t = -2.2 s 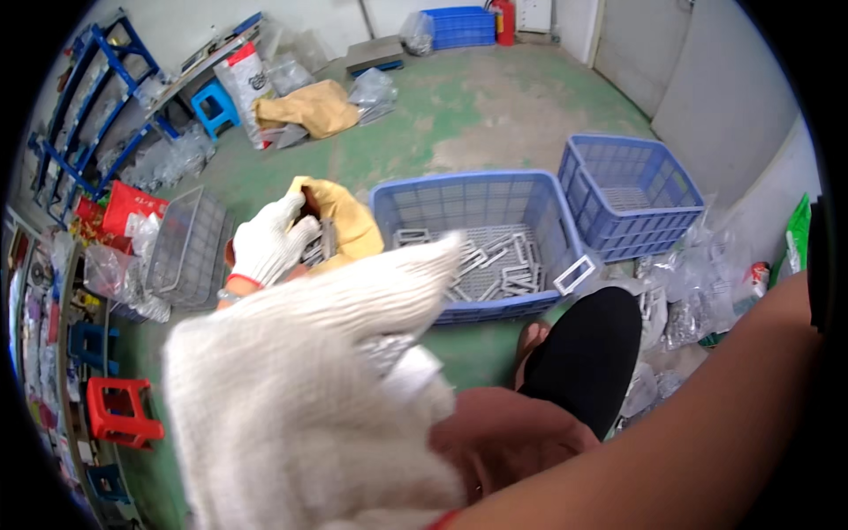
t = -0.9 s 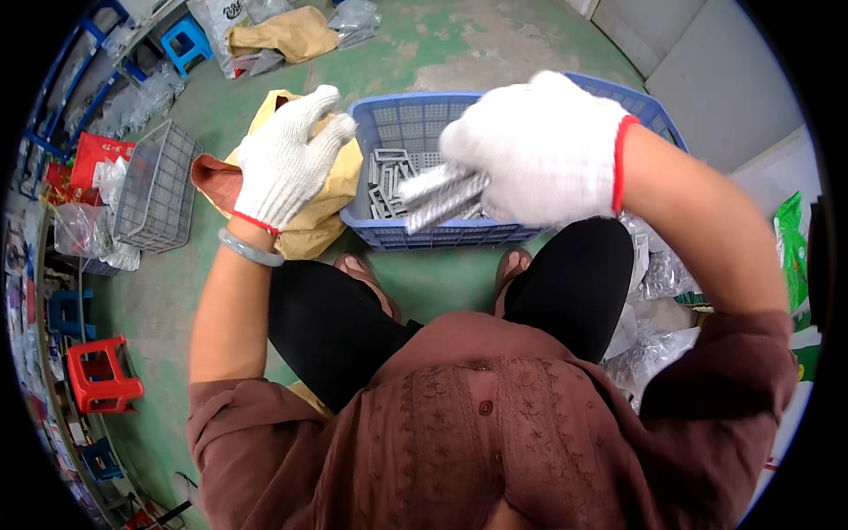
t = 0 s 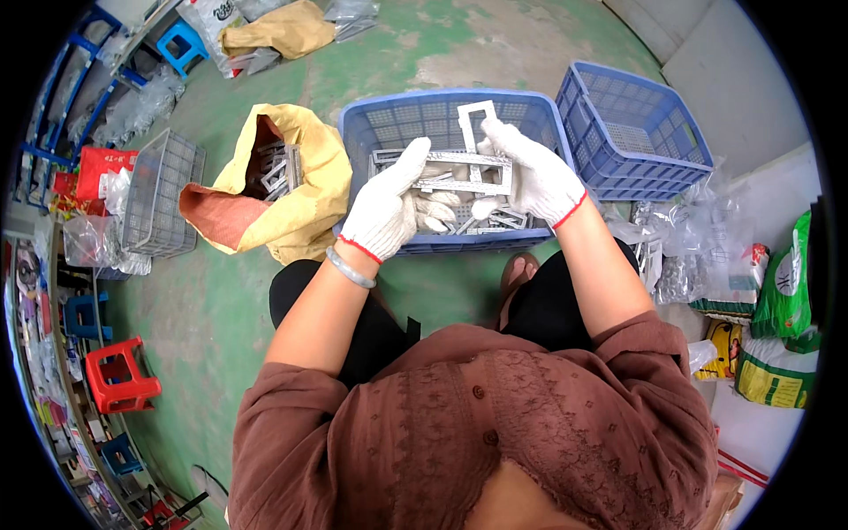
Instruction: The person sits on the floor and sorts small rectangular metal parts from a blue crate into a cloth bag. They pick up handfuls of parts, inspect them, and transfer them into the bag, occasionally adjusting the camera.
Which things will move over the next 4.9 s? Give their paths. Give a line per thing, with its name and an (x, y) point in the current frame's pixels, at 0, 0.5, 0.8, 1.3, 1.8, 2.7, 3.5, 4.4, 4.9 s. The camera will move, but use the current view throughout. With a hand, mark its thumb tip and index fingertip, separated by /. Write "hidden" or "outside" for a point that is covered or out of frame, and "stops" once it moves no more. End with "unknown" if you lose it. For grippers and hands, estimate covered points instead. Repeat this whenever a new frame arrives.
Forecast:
rectangular metal frame: (461, 172) (446, 158) (443, 158) (446, 162) (447, 160) (445, 158) (424, 144) (410, 148) (416, 144)
rectangular metal frame: (480, 132) (491, 135) (489, 142) (489, 146) (490, 151) (490, 142) (471, 136) (453, 168) (460, 168)
left hand: (416, 144)/(455, 167) (400, 138)/(439, 157) (392, 136)/(440, 160) (394, 135)/(442, 167) (391, 136)/(444, 176) (435, 175)/(447, 163) (393, 180)/(402, 176) (422, 167)/(427, 150) (434, 193)/(419, 148)
right hand: (492, 124)/(469, 139) (490, 130)/(479, 138) (490, 129)/(478, 145) (490, 126)/(481, 145) (490, 126)/(484, 149) (489, 128)/(472, 138) (468, 170)/(460, 152) (474, 187)/(475, 111) (485, 176)/(470, 131)

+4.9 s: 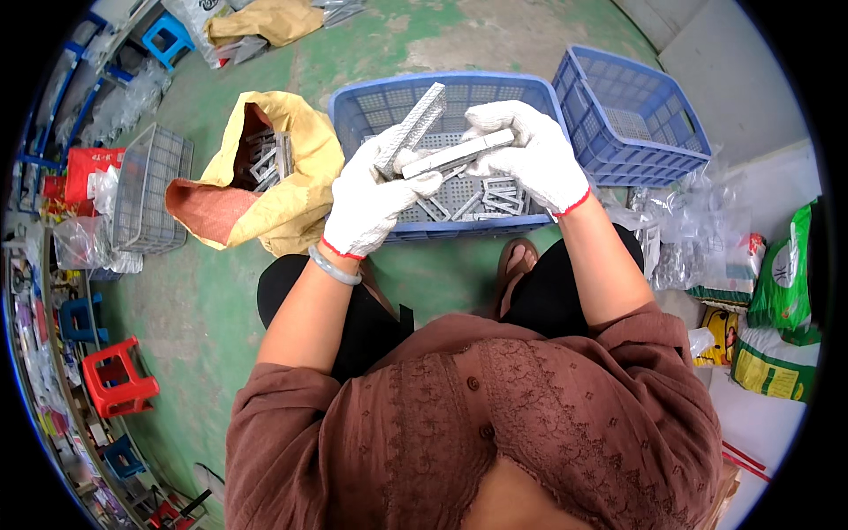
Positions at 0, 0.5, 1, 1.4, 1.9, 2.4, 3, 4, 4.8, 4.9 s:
yellow woven sack: (265, 172) (265, 172) (265, 172) (265, 172) (265, 172) (265, 172) (272, 173) (280, 170) (273, 171) (281, 164)
rectangular metal frame: (412, 129) (424, 142) (427, 146) (425, 147) (252, 145) hidden hidden hidden hidden hidden
rectangular metal frame: (458, 154) (457, 158) (459, 158) (456, 158) (263, 148) hidden hidden hidden hidden hidden
left hand: (432, 180)/(415, 133) (440, 182)/(424, 133) (445, 182)/(430, 135) (438, 181)/(426, 144) (274, 150)/(262, 146) (275, 139)/(266, 145) (304, 175)/(303, 165) (263, 149)/(255, 155) (273, 171)/(254, 181) (296, 180)/(283, 181)
right hand: (484, 162)/(469, 115) (485, 155)/(470, 107) (483, 159)/(468, 111) (476, 162)/(462, 113) (536, 110)/(536, 87) (534, 125)/(535, 104) (515, 137)/(519, 110) (508, 135)/(512, 110) (507, 138)/(507, 110) (513, 135)/(512, 108)

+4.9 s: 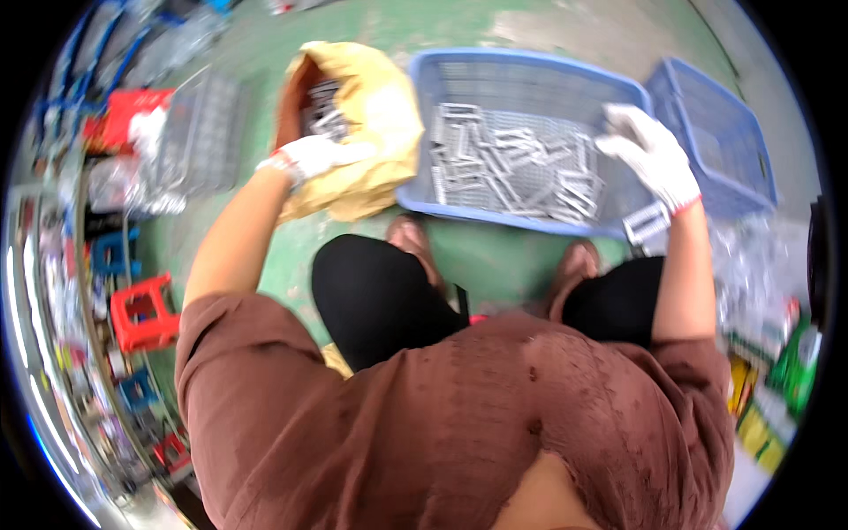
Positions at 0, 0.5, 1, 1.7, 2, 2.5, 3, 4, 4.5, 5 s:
yellow woven sack: (351, 130) (359, 124) (354, 103) stops
clear plastic bag of metal parts: (704, 279) (704, 279) (704, 279) (686, 260) (691, 261) (688, 264) (708, 277) (689, 282) (698, 296) (692, 291)
left hand: (367, 149)/(350, 146) (358, 126)/(329, 128) (439, 125)/(411, 76) (508, 192)/(490, 156) (578, 189)/(570, 153) (665, 222)/(661, 196) (694, 257)/(689, 214) (694, 251)/(686, 242) (713, 261)/(707, 252) (640, 138)/(617, 117)
right hand: (610, 144)/(611, 113) (672, 218)/(658, 166) (640, 233)/(642, 214) (695, 269)/(701, 265) (697, 276)/(707, 267) (686, 292)/(687, 288) (698, 337)/(700, 334) (709, 302)/(705, 309) (745, 328)/(741, 324) (756, 307)/(762, 310)

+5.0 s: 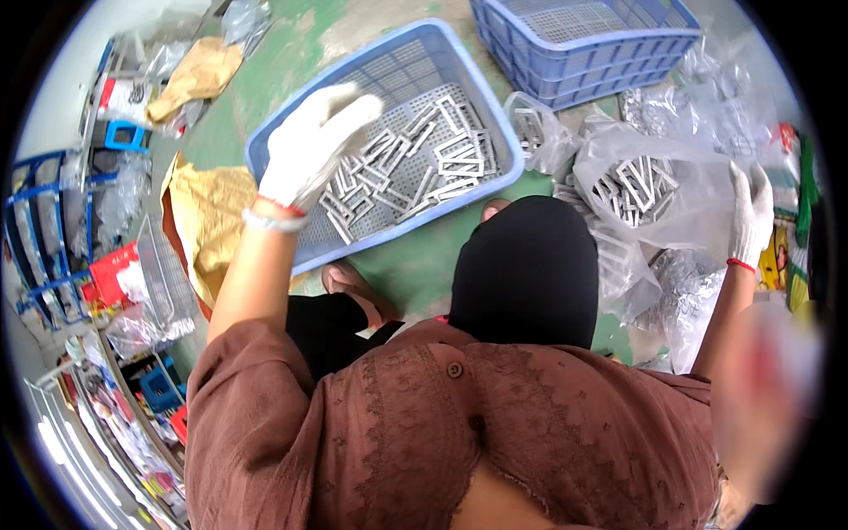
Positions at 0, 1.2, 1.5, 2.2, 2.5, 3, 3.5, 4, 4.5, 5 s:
clear plastic bag of metal parts: (647, 188) (681, 170) stops
rectangular metal frame: hidden hidden (431, 135) (366, 147) (304, 198) (287, 188) (283, 185) (284, 183) (284, 195) (175, 200)
rectangular metal frame: hidden hidden hidden (404, 138) (358, 178) (346, 171) (344, 173) (339, 166) (329, 162) (348, 158)
left hand: (380, 105)/(368, 96) (300, 244)/(290, 219) (303, 240)/(292, 218) (307, 223)/(284, 189) (299, 212)/(292, 186) (272, 207)/(269, 181) (274, 206)/(267, 181) (282, 214)/(256, 178) (280, 221)/(253, 177) (186, 219)/(177, 209)
right hand: (734, 167)/(746, 166) (429, 133)/(420, 128) (443, 143)/(431, 133) (392, 158)/(381, 157) (318, 176)/(319, 197) (307, 135)/(300, 153) (302, 140)/(300, 159) (304, 142)/(303, 146) (311, 185)/(287, 127) (316, 167)/(316, 120)

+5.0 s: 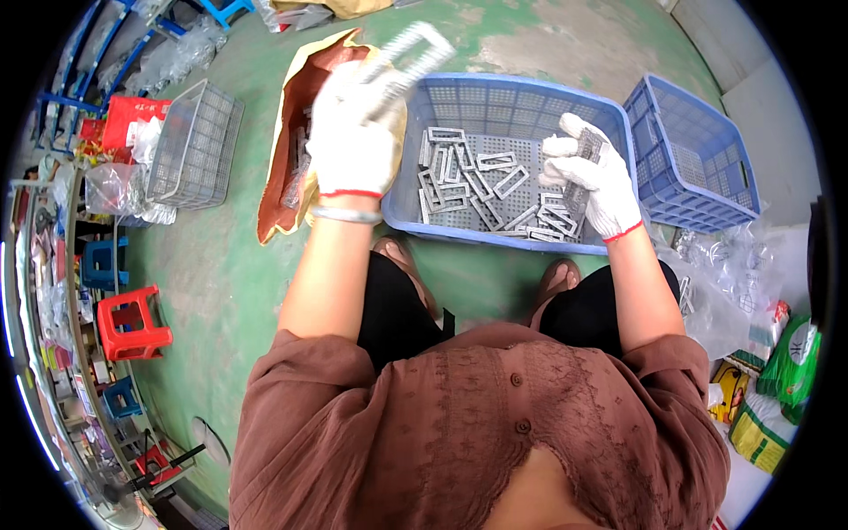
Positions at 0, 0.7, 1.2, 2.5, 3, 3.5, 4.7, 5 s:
rectangular metal frame: (580, 172) (566, 171) (543, 189) (520, 153) (518, 152) (304, 92) hidden hidden
left hand: (401, 91)/(389, 73) (486, 139)/(467, 81) (502, 171)/(514, 149) (493, 168)/(478, 109) (487, 166)/(481, 107) (299, 107)/(297, 101) (445, 193)/(442, 160) (448, 196)/(445, 164)
right hand: (561, 160)/(562, 123) (550, 184)/(537, 120) (564, 160)/(532, 150) (565, 161)/(561, 114) (555, 170)/(570, 95) (554, 155)/(567, 108) (511, 184)/(493, 153) (510, 187)/(503, 173)

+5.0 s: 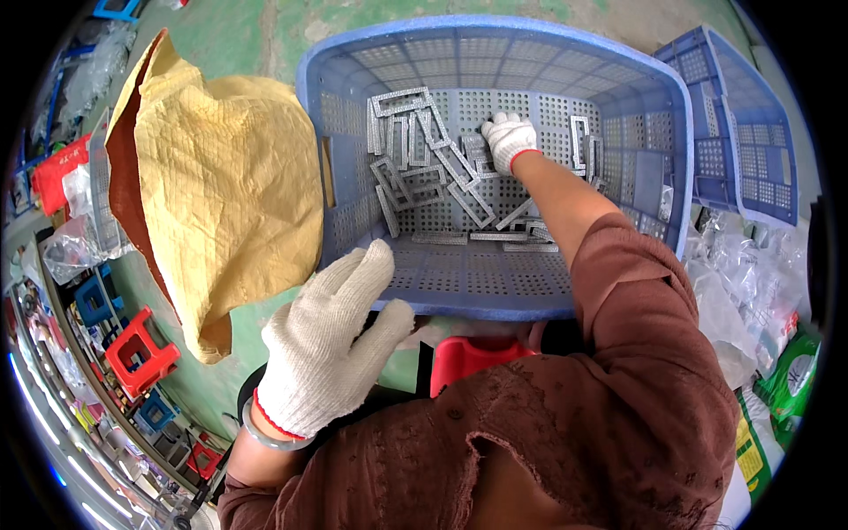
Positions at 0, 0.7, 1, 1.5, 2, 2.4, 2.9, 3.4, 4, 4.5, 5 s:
rectangular metal frame: hidden (494, 163) (479, 121) (566, 306) (564, 332) (543, 341) (549, 343) (540, 365) (547, 351) (534, 345) (702, 441)
bunch of rectangular metal frames: (482, 148) (512, 150) (516, 121) (664, 360) (688, 369) (683, 376) (691, 363) (691, 364) (674, 365) (681, 383) (730, 449)
left hand: (399, 320)/(385, 259) (423, 323)/(402, 262) (488, 286)/(415, 198) (486, 320)/(484, 266) (478, 350)/(485, 303) (465, 359)/(476, 299) (503, 396)/(496, 288) (487, 425)/(458, 303) (458, 389)/(453, 312) (471, 359)/(455, 263) (585, 364)/(595, 262)
right hand: (501, 152)/(491, 132) (502, 166)/(501, 147) (492, 131)/(483, 111) (630, 333)/(621, 305) (668, 342)/(651, 324) (658, 356)/(647, 321) (658, 345)/(657, 303) (656, 343)/(662, 308) (628, 358)/(624, 316) (633, 393)/(634, 337) (702, 449)/(713, 424)

